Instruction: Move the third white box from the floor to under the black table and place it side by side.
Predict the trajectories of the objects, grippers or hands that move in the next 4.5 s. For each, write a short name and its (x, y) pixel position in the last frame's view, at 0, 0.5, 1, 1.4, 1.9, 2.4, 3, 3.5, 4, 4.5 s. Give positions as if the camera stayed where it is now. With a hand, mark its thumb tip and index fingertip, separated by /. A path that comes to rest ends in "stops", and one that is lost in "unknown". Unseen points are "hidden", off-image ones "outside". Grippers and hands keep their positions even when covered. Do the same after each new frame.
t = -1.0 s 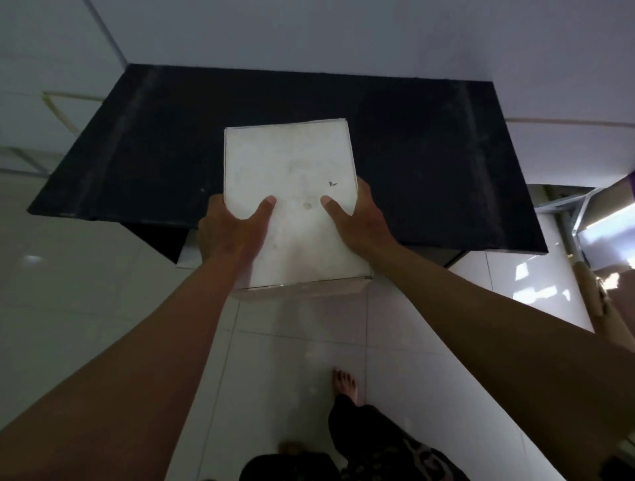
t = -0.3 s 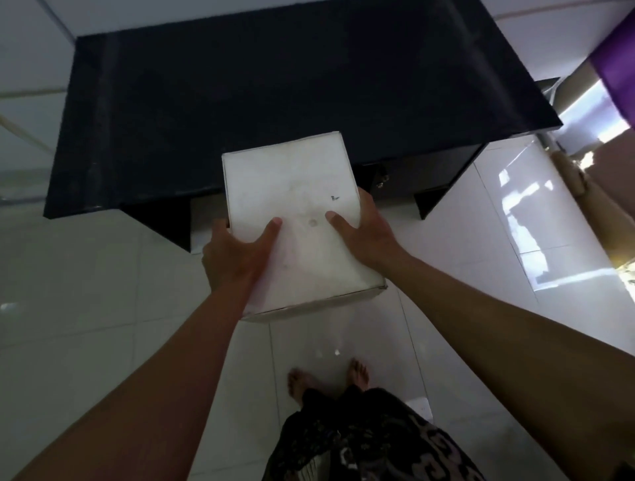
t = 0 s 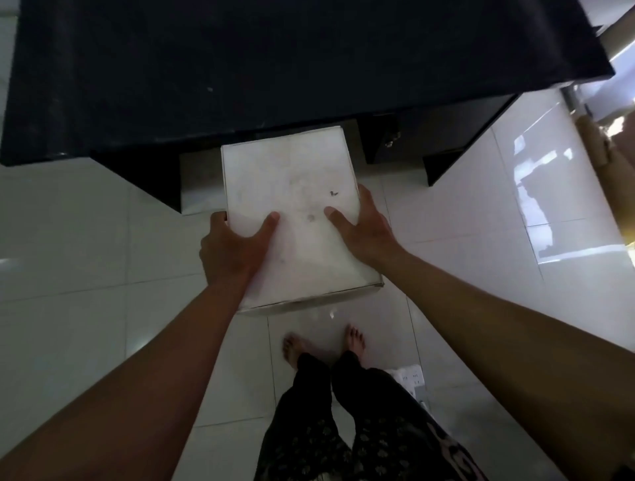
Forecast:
white cardboard box: (297, 216) (312, 228) (320, 223) (319, 222) (318, 224) (318, 217) (314, 188) (310, 175) stops
left hand: (274, 210)/(231, 216) (298, 224)/(270, 226) (309, 222)/(292, 222) (310, 221)/(295, 220) (316, 236)/(306, 218) (314, 249)/(310, 222) (307, 215)/(306, 197) (304, 201)/(303, 185) stops
right hand: (329, 204)/(352, 182) (331, 223)/(347, 208) (333, 220)/(345, 209) (332, 219)/(342, 209) (323, 235)/(327, 216) (324, 246)/(323, 219) (318, 213)/(318, 194) (317, 200)/(315, 182) stops

